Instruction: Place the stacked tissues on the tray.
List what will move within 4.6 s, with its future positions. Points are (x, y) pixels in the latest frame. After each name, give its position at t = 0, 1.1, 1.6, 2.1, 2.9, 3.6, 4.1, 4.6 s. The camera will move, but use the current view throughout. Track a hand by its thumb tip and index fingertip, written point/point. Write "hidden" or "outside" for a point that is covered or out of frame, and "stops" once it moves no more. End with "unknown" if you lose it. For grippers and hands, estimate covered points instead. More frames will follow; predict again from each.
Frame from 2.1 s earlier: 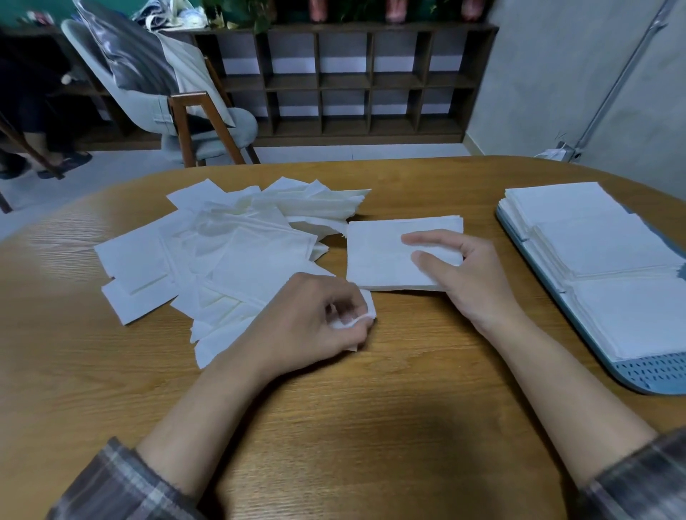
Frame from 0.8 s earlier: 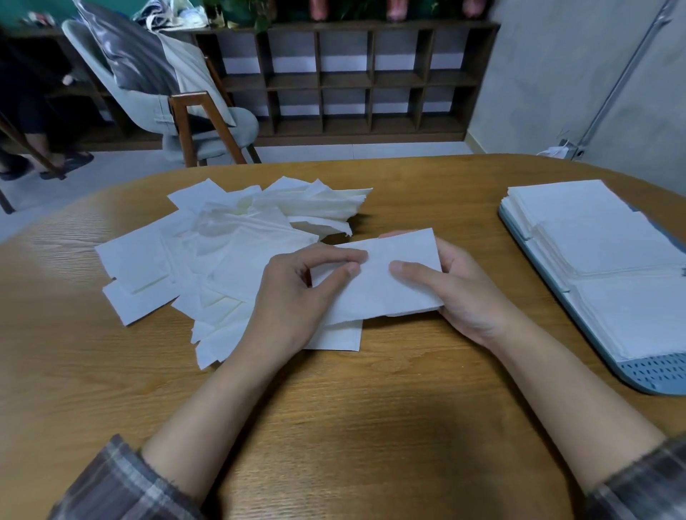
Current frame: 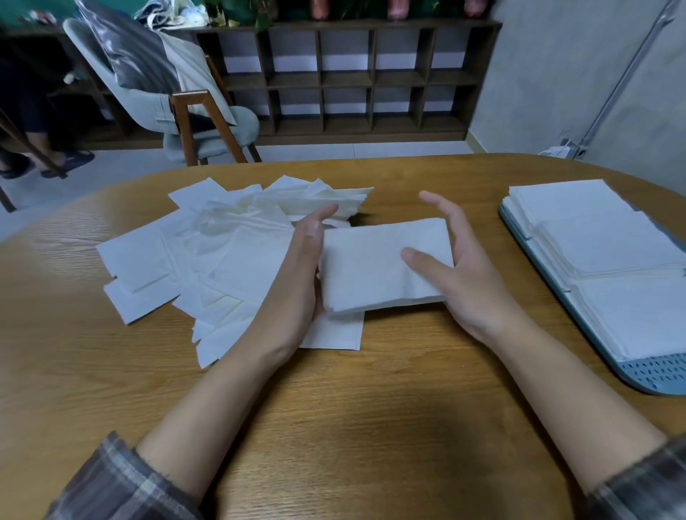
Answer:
thick stack of white tissues: (386, 266) (409, 253) (411, 251) (411, 250) (407, 244) (405, 241) (401, 247) (406, 236)
white tissue: (332, 331) (339, 317) (367, 299) (374, 318) (374, 310) (381, 287) (385, 312) (386, 298)
white tissue: hidden hidden hidden hidden hidden hidden (353, 361) (361, 346)
white tissue: hidden hidden hidden (398, 318) (415, 361) stops
left hand: (321, 216)/(342, 203) (353, 346)/(350, 323) (371, 306)/(373, 304) (368, 340)/(383, 328) (369, 292)/(375, 281) (364, 283)/(362, 261) (370, 293)/(375, 289) (360, 271)/(361, 271)
right hand: (401, 253)/(417, 192) (421, 254)/(407, 246) (422, 254)/(407, 245) (424, 251)/(408, 241) (421, 247)/(404, 242) (410, 253)/(410, 251) (415, 243)/(399, 247) (409, 245)/(400, 243)

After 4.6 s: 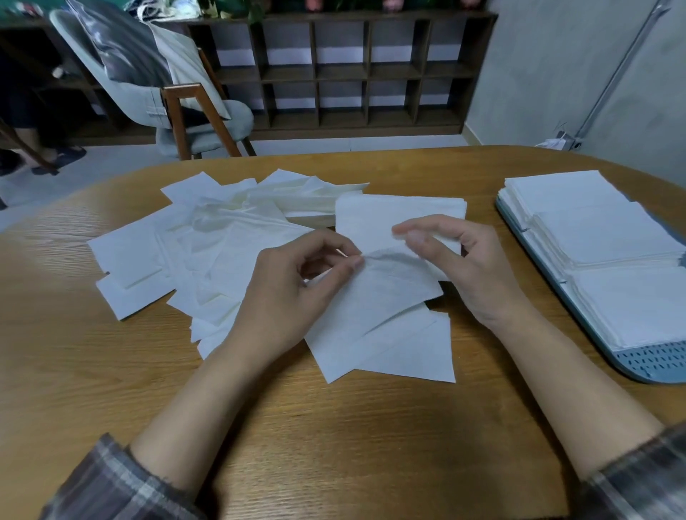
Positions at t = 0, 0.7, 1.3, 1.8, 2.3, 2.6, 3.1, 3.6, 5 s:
thick stack of white tissues: (401, 227) (379, 262) (376, 267) (386, 246) (378, 258) (375, 255) (392, 246) (379, 235) (378, 258)
white tissue: (381, 289) (377, 260) hidden hidden hidden hidden hidden hidden hidden
white tissue: (354, 345) (354, 345) (354, 345) (354, 345) (354, 345) (354, 345) (375, 322) (379, 289) (375, 255)
left hand: (355, 263)/(356, 264) (336, 248)/(345, 242) (346, 255)/(354, 244) (324, 217)/(334, 204) (352, 238)/(328, 182) (346, 250)/(329, 190) (394, 345)/(388, 330) (354, 273)/(355, 281) (308, 205)/(336, 205)
right hand: (404, 236)/(395, 234) (393, 249)/(389, 219) (392, 246)/(396, 193) (407, 236)/(427, 170) (396, 246)/(404, 193) (397, 254)/(384, 239) (411, 246)/(395, 229) (409, 232)/(386, 245) (397, 243)/(418, 177)

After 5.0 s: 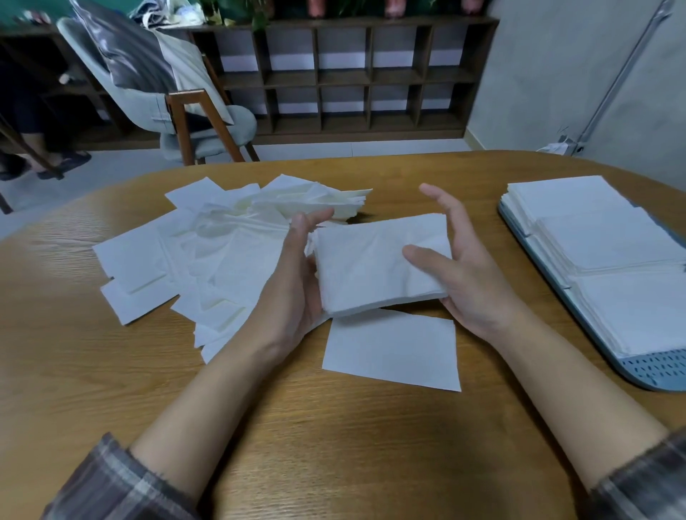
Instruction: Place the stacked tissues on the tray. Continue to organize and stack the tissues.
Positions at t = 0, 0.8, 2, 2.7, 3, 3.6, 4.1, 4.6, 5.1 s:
thick stack of white tissues: (382, 264) (400, 251) (378, 281) (389, 260) (382, 272) (395, 287) (559, 279) (658, 297) (642, 299)
white tissue: (392, 350) (401, 349) (378, 279) hidden hidden hidden hidden hidden hidden
left hand: (312, 212)/(340, 211) (410, 369)/(399, 337) (343, 256)/(352, 252) (335, 242)/(326, 218) (362, 269)/(347, 206) (376, 289)/(378, 257) (517, 285)/(521, 259) (638, 306)/(634, 287) (641, 304)/(630, 277)
right hand: (400, 249)/(422, 183) (414, 255)/(399, 232) (392, 270)/(385, 230) (407, 250)/(413, 195) (397, 259)/(408, 198) (421, 298)/(409, 255) (603, 283)/(604, 235) outside outside

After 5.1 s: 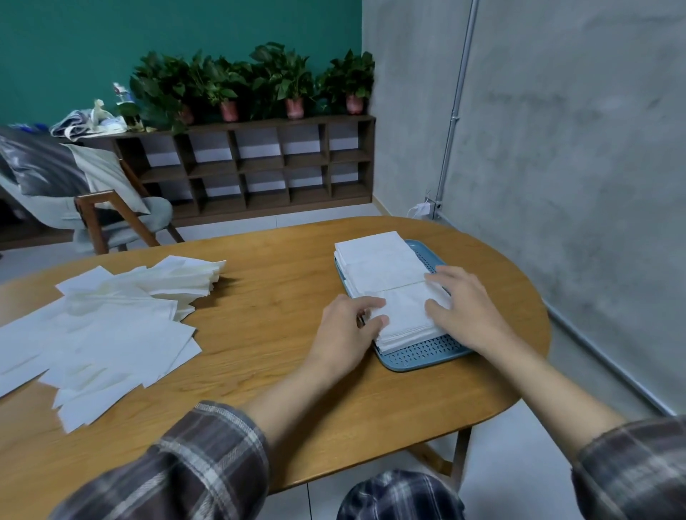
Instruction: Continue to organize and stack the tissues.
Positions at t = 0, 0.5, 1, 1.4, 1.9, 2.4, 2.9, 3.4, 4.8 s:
thin stack of white tissues: hidden hidden hidden hidden hidden hidden (191, 323) (192, 328) (242, 294)
loose pile of white tissues: (107, 327) (107, 327) (107, 327) (107, 327) (105, 322) (136, 319) (119, 312) stops
left hand: (384, 315)/(382, 298) (399, 306)/(382, 267) (400, 313)/(382, 280) (306, 302)/(299, 268) (127, 364)/(132, 334) (189, 347)/(191, 329) (171, 309)/(172, 302) (167, 309)/(171, 305) (174, 321)/(175, 320)
right hand: (429, 302)/(427, 275) (404, 290)/(399, 263) (403, 295)/(397, 270) (327, 296)/(322, 262) (170, 342)/(166, 320) (211, 319)/(210, 305) (209, 312)/(209, 293) (209, 311)/(210, 287) (257, 284)/(242, 280)

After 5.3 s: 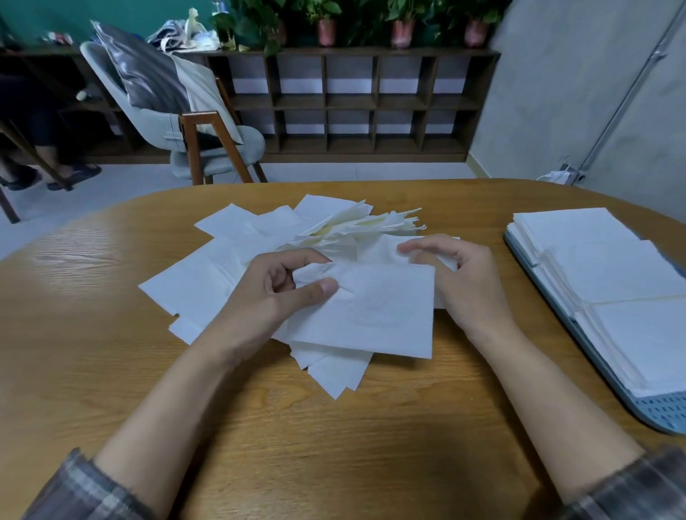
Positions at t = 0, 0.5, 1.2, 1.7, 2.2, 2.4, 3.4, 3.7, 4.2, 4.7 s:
thin stack of white tissues: (413, 257) (370, 291) (372, 298) (366, 296) (423, 273) (442, 281) (455, 290) (414, 296) (421, 303) (410, 303)
white tissue: (364, 308) (370, 288) hidden hidden hidden hidden hidden hidden hidden hidden
white tissue: hidden hidden hidden hidden (371, 324) (382, 318) (417, 295) (407, 288) (421, 301) hidden
left hand: (335, 279)/(335, 267) (343, 276)/(342, 261) (338, 269)/(342, 275) (335, 270)/(326, 262) (373, 336)/(375, 311) (380, 330)/(387, 320) (393, 313)/(387, 319) (372, 287)/(377, 266) (386, 301)/(384, 280) (374, 291)/(367, 248)
right hand: (414, 251)/(401, 251) (389, 263)/(383, 259) (388, 268)/(384, 267) (380, 284)/(368, 266) (440, 265)/(420, 250) (462, 279)/(441, 257) (456, 273)/(447, 272) (448, 280)/(433, 265) (430, 286)/(428, 266) (423, 295)/(429, 251)

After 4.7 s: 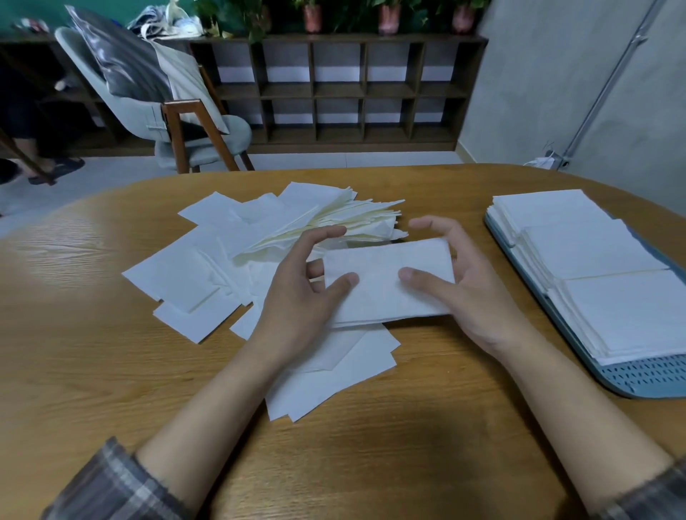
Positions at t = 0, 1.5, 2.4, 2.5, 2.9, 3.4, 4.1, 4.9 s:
thin stack of white tissues: (388, 282) (414, 259) (375, 285) (376, 285) (380, 284) (385, 285) (417, 268) (421, 262)
white tissue: hidden (356, 314) (371, 284) (374, 284) hidden hidden hidden hidden
left hand: (353, 272)/(346, 230) (352, 270)/(360, 282) (345, 263)/(346, 258) (350, 272)/(351, 265) (356, 275)/(360, 265) (353, 273)/(355, 261) (360, 330)/(355, 292) (332, 307)/(341, 302)
right hand: (400, 273)/(406, 231) (421, 252)/(408, 250) (394, 277)/(403, 222) (397, 276)/(403, 224) (392, 277)/(405, 220) (400, 275)/(398, 233) (434, 267)/(416, 251) (437, 263)/(419, 246)

